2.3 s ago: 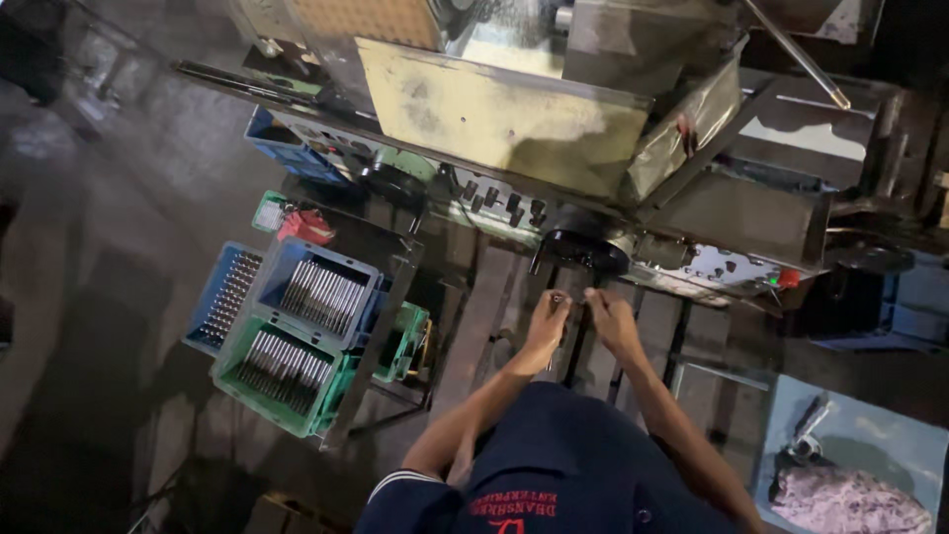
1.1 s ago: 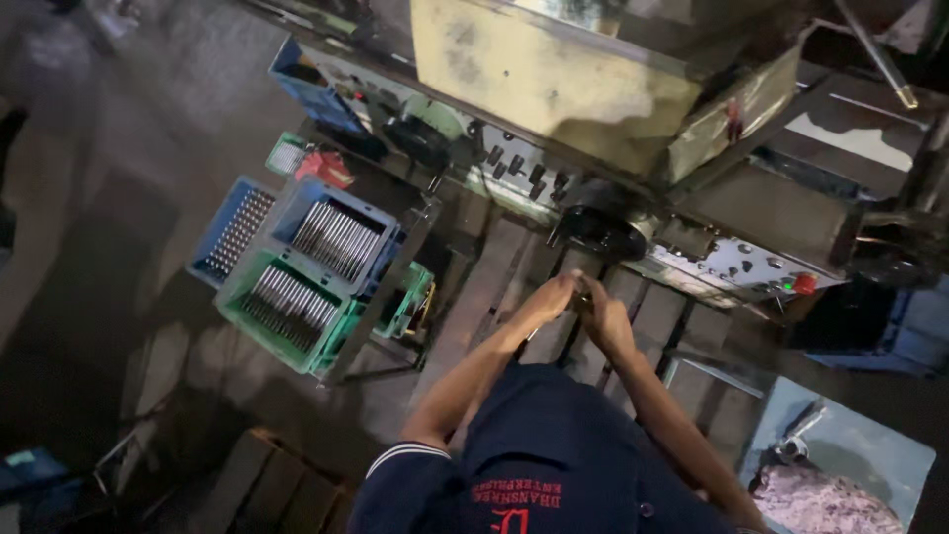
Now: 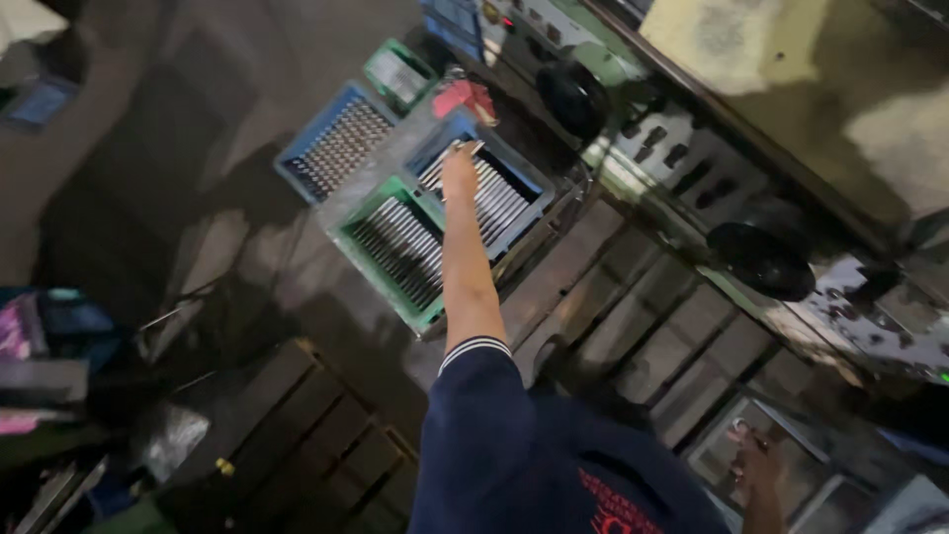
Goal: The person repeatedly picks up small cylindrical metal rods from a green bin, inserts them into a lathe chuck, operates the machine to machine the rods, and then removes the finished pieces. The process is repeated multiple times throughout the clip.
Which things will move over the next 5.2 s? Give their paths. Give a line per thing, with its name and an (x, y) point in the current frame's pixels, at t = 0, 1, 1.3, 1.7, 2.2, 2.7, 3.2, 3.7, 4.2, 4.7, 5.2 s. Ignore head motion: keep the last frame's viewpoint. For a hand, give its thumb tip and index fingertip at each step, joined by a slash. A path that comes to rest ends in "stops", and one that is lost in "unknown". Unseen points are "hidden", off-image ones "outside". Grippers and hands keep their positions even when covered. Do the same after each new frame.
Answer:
steel rod: hidden hidden hidden hidden (432, 245) (653, 342) (705, 349) (729, 348) (783, 302) (832, 317) (783, 382)
small metal driving dog clamp: (740, 432) (723, 396) (722, 390) (723, 392) (720, 384) (689, 328) (740, 321) (759, 313) (792, 295) (839, 313) (788, 376)
thin metal hex key: (756, 439) (738, 401) (734, 395) (735, 398) (735, 390) (705, 343) (768, 333) (787, 325) (814, 313) (850, 337) (817, 386)
left hand: (467, 158)/(475, 137) (465, 253)/(467, 242) (475, 273)/(476, 259) (465, 242)/(466, 229) (435, 236)/(431, 223) (668, 329)/(669, 336) (732, 313)/(738, 326) (745, 300)/(765, 315) (774, 304)/(798, 295) (826, 312)/(849, 314) (790, 398)/(831, 378)
right hand: (738, 418)/(739, 426) (720, 381)/(719, 380) (712, 377)/(711, 384) (712, 380)/(711, 382) (712, 372)/(713, 377) (699, 342)/(695, 320) (785, 330)/(754, 329) (808, 328)/(782, 335) (829, 330)/(811, 351) (846, 354)/(863, 355) (774, 353)/(762, 385)

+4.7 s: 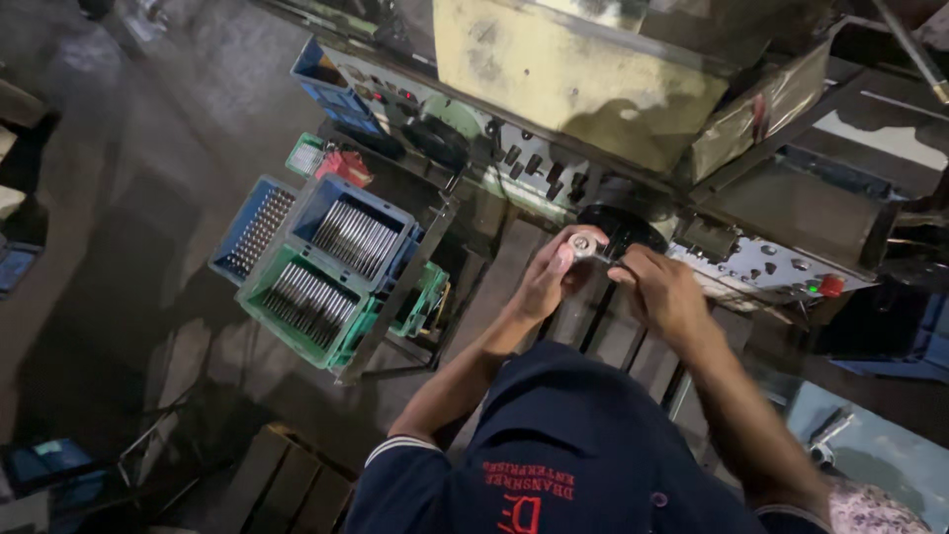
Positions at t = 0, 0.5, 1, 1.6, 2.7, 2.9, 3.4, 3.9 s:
steel rod: (580, 249) (603, 317) (498, 306) (480, 341) (475, 344) (477, 337) (571, 145) outside
small metal driving dog clamp: (583, 245) (605, 312) (494, 278) (474, 321) (470, 325) (471, 316) (564, 109) outside
thin metal hex key: (609, 261) (653, 316) (681, 352) (679, 422) (671, 418) (683, 379) hidden hidden
left hand: (566, 245)/(596, 243) (588, 324)/(621, 300) (509, 277)/(508, 278) (488, 327)/(490, 336) (485, 332)/(486, 338) (485, 326)/(489, 331) (573, 137)/(581, 145) outside
right hand: (608, 275)/(627, 272) (607, 299)/(602, 328) (679, 330)/(673, 344) (673, 390)/(659, 393) (661, 363)/(651, 373) (678, 335)/(669, 348) (908, 178)/(897, 181) (894, 100)/(891, 107)

